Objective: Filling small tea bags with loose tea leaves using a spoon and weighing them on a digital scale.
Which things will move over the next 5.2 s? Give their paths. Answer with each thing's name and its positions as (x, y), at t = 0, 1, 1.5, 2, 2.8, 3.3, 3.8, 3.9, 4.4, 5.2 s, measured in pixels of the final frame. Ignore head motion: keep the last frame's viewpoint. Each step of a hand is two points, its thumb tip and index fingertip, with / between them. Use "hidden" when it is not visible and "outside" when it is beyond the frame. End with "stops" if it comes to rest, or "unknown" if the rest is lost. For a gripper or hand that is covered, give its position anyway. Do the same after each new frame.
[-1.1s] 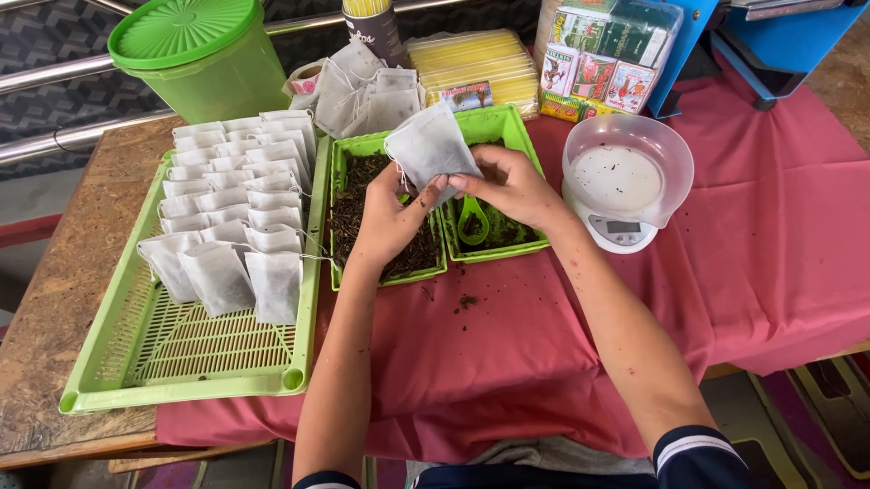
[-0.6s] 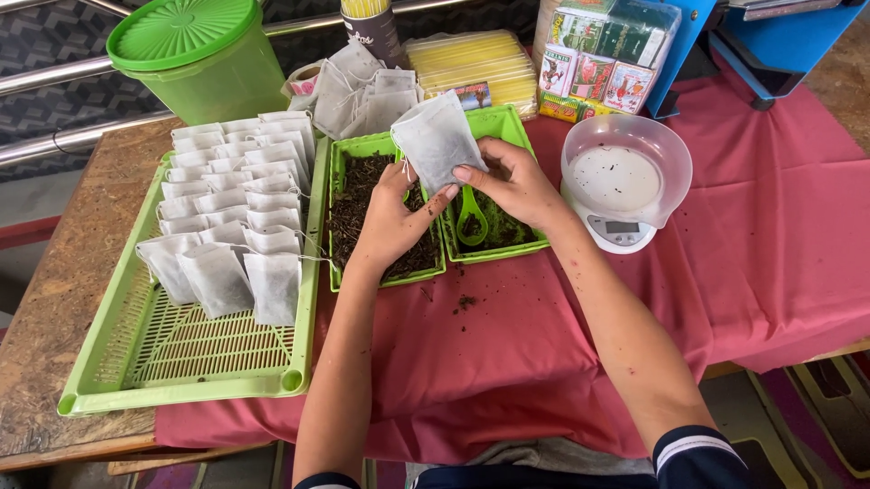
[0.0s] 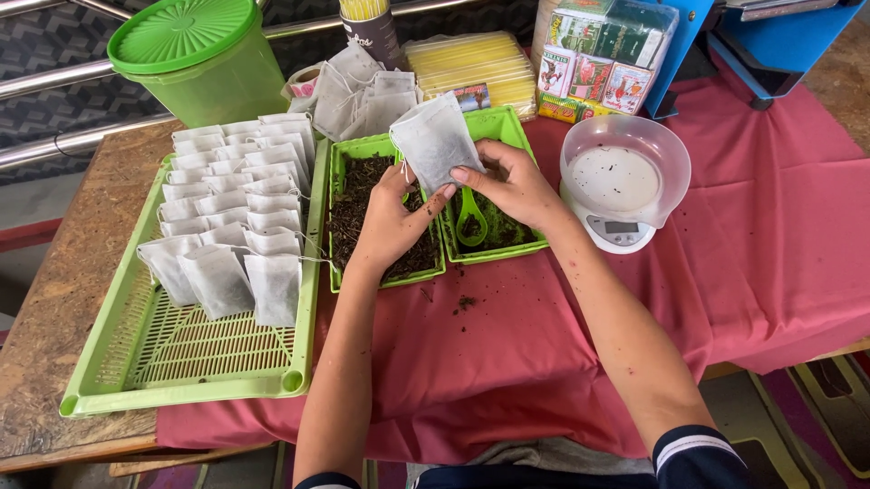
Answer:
white filled tea bag: (436, 143) (436, 134) (437, 138) (435, 142) (435, 152) (438, 161) (439, 167) (439, 166) (437, 164) (431, 162)
left hand: (450, 187)/(436, 153) (436, 173)/(433, 163) (445, 179)/(433, 173) (443, 178)/(413, 134) (443, 186)/(416, 143) (449, 187)/(430, 168) (454, 194)/(436, 163) (459, 193)/(435, 158) (447, 193)/(422, 135) (449, 185)/(424, 133)
right hand: (456, 170)/(456, 167) (454, 178)/(451, 174) (456, 170)/(453, 179) (454, 171)/(452, 185) (452, 190)/(447, 147) (456, 188)/(452, 133) (459, 183)/(452, 141) (459, 181)/(451, 146) (459, 180)/(452, 146) (461, 179)/(454, 135)

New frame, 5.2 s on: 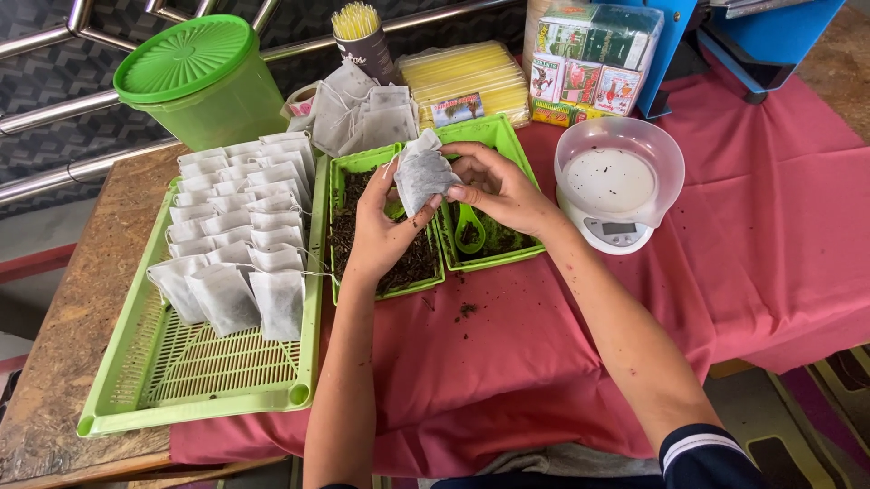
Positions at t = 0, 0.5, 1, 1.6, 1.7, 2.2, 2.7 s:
white filled tea bag: (423, 174) (434, 178) (430, 152) (431, 161) (428, 168) (423, 176) (438, 192)
left hand: (441, 196)/(414, 146) (437, 205)/(422, 157) (433, 187)/(414, 143) (430, 187)/(421, 162) (430, 185)/(422, 166) (418, 189)/(415, 175) (432, 205)/(431, 177)
right hand: (453, 189)/(444, 146) (448, 205)/(447, 136) (449, 189)/(458, 117) (451, 188)/(446, 184) (445, 190)/(442, 184) (446, 194)/(441, 168) (452, 189)/(439, 170)

